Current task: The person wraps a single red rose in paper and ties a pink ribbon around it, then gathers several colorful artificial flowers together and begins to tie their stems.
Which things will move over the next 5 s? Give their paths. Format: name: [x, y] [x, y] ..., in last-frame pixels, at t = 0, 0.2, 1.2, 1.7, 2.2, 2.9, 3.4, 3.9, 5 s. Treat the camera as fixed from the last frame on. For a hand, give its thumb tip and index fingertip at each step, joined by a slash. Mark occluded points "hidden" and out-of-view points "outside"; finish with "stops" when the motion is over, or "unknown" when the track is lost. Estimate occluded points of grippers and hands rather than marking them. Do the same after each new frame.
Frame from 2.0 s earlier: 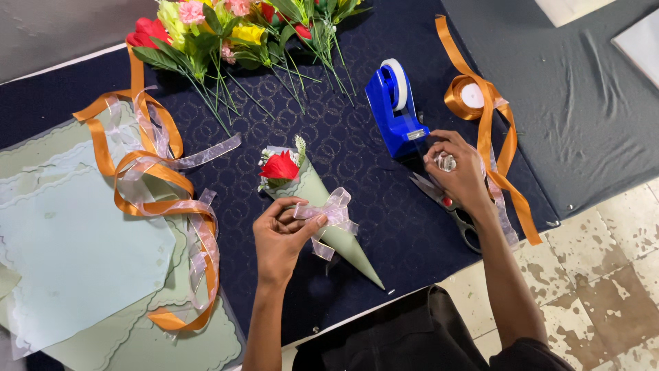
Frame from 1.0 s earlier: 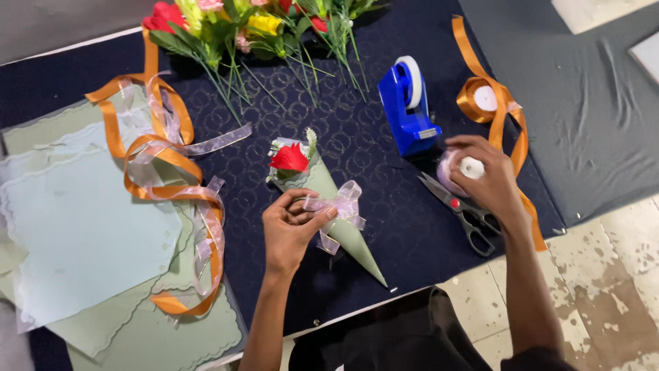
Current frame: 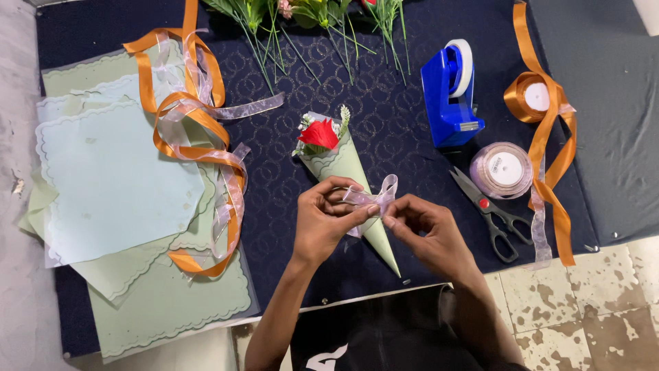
sheer pink ribbon bow: [379, 203] [378, 205] [376, 211] [377, 217] [373, 224] [352, 216] [341, 184] [338, 166] [335, 164]
left hand: [374, 211]/[360, 190] [376, 214]/[362, 191] [372, 222]/[359, 197] [371, 230]/[361, 200] [366, 236]/[356, 205] [352, 230]/[335, 202] [344, 189]/[321, 181] [342, 170]/[320, 171] [336, 169]/[314, 170]
right hand: [384, 221]/[383, 218] [382, 219]/[382, 219] [380, 220]/[393, 217] [379, 228]/[400, 217] [378, 237]/[399, 162] [352, 218]/[353, 169] [343, 187]/[352, 144] [341, 170]/[352, 127] [340, 167]/[356, 127]

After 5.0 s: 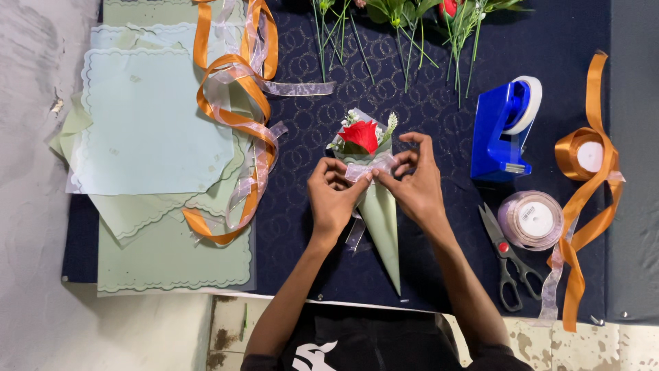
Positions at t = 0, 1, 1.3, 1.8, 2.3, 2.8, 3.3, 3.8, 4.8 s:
red rose in green paper cone: [372, 183] [372, 183] [372, 183] [372, 183] [372, 183] [372, 183] [372, 183] [371, 190] [444, 175]
sheer pink ribbon bow: [371, 170] [372, 172] [370, 173] [368, 172] [366, 176] [365, 176] [365, 176] [370, 180] [469, 203]
left hand: [370, 176]/[348, 170] [372, 176]/[351, 168] [371, 176]/[350, 168] [368, 177]/[348, 169] [366, 178]/[346, 170] [370, 178]/[350, 170] [368, 180]/[347, 171] [358, 168]/[361, 153] [476, 195]/[468, 180]
right hand: [375, 175]/[402, 140] [378, 162]/[373, 156] [376, 159]/[372, 160] [372, 160]/[369, 162] [362, 158]/[361, 150] [373, 219]/[367, 188] [372, 225]/[375, 192] [372, 239]/[388, 198] [393, 235]/[413, 209]

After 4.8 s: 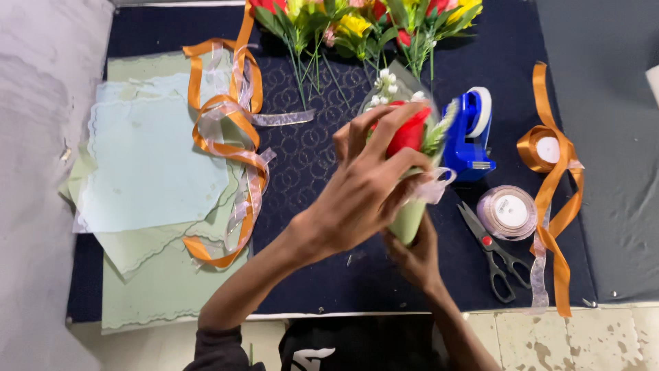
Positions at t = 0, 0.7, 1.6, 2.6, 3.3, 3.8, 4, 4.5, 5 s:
red rose in green paper cone: [412, 170] [598, 7] [530, 37] [525, 47] stops
sheer pink ribbon bow: [430, 185] outside [536, 16] [529, 20] stops
left hand: [431, 174]/[425, 164] [329, 167]/[332, 164] [331, 169]/[334, 166] [330, 173]/[333, 170] [326, 172]/[327, 170] [280, 163]/[278, 165] [284, 164]/[282, 167] [297, 167]/[296, 169] [301, 167]/[301, 169]
right hand: [381, 237]/[396, 211] [551, 60]/[580, 49] [516, 79]/[550, 63] [541, 100]/[563, 85] [440, 199]/[431, 185] [401, 205]/[394, 197] [399, 203]/[392, 199] [384, 72]/[385, 72] [372, 80]/[372, 76]

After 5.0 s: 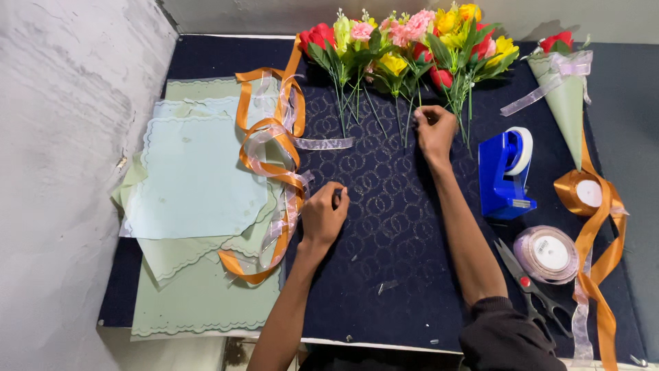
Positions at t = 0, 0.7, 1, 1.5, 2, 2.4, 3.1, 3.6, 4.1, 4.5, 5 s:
bunch of yellow and red artificial flowers: hidden hidden hidden hidden hidden hidden hidden [457, 52] [453, 18] [449, 30] [451, 26]
pink artificial carnation stem: [420, 24] [428, 26] [428, 26] [395, 13] [440, 35] [438, 28] [421, 61] [437, 40] hidden hidden hidden
left hand: [345, 191]/[343, 193] [351, 193]/[348, 194] [350, 192]/[347, 194] [349, 193]/[346, 194] [352, 195]/[350, 196] [352, 196]/[350, 197] [353, 197]/[351, 198] stops
right hand: [415, 113]/[415, 110] [427, 116]/[430, 109] [438, 91]/[443, 89] [419, 73]/[414, 77] [415, 99]/[418, 99] [424, 96]/[430, 93] [415, 119]/[421, 120] [470, 94]/[469, 93] [528, 11]/[515, 14] [486, 47]/[479, 48] [481, 55]/[479, 51]

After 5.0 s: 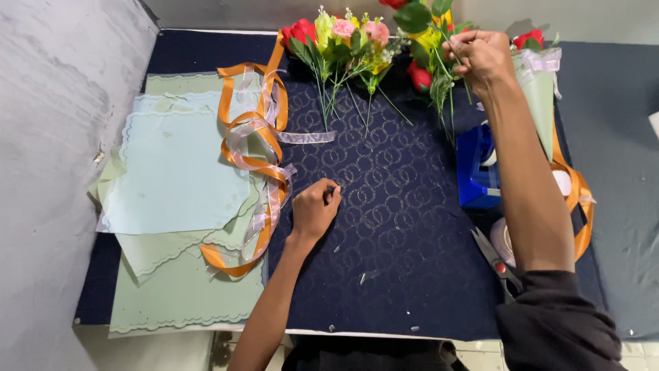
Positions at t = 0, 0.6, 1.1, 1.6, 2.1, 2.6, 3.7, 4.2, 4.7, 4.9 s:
bunch of yellow and red artificial flowers: [424, 21] [336, 146] [320, 149] [317, 161] [317, 88] [294, 150] [309, 145] [315, 147] [320, 151] [316, 146]
pink artificial carnation stem: hidden [375, 147] [380, 147] [370, 149] [404, 76] [398, 48] [393, 28] stops
left hand: [338, 190]/[336, 192] [351, 172]/[361, 165] [339, 178]/[342, 172] [349, 187]/[343, 180] [346, 116]/[349, 107] [328, 169]/[325, 166] [337, 171]/[329, 174] [343, 173]/[339, 162] [349, 179]/[347, 167] [344, 176]/[342, 164]
right hand: [453, 49]/[451, 45] [385, 197]/[388, 196] [386, 204]/[389, 205] [395, 206]/[394, 208] [399, 130]/[404, 138] [409, 95]/[405, 99] [384, 195]/[373, 193] [380, 202]/[381, 197] [391, 192]/[393, 191] [385, 196]/[384, 197]

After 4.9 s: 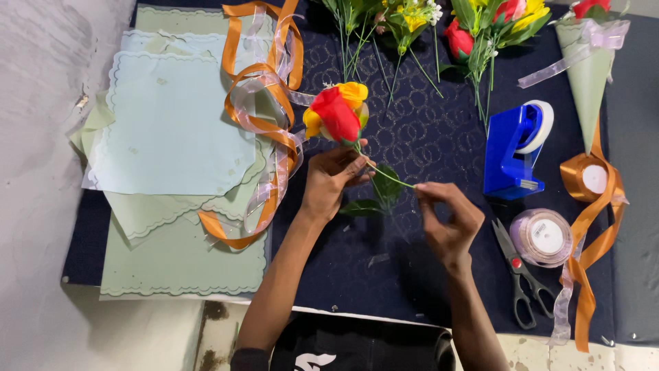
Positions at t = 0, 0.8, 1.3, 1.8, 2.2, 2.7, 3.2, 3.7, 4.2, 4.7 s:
bunch of yellow and red artificial flowers: [340, 120] [357, 145] [375, 130] [377, 143] [350, 134] [330, 137] [402, 156] [395, 108] [404, 89] [425, 108]
left hand: [369, 158]/[368, 143] [390, 177]/[390, 159] [393, 173]/[392, 167] [393, 178]/[385, 166] [380, 172]/[368, 154] [373, 166]/[358, 155] [415, 198]/[412, 200] [431, 160]/[412, 125] [409, 178]/[400, 121] [427, 209]/[402, 42]
right hand: [417, 188]/[416, 190] [400, 193]/[403, 193] [408, 188]/[410, 191] [403, 190]/[403, 191] [409, 191]/[418, 175] [409, 207]/[413, 198] [412, 218]/[411, 206] [422, 186]/[418, 177] [422, 190]/[414, 188] [427, 189]/[420, 172]

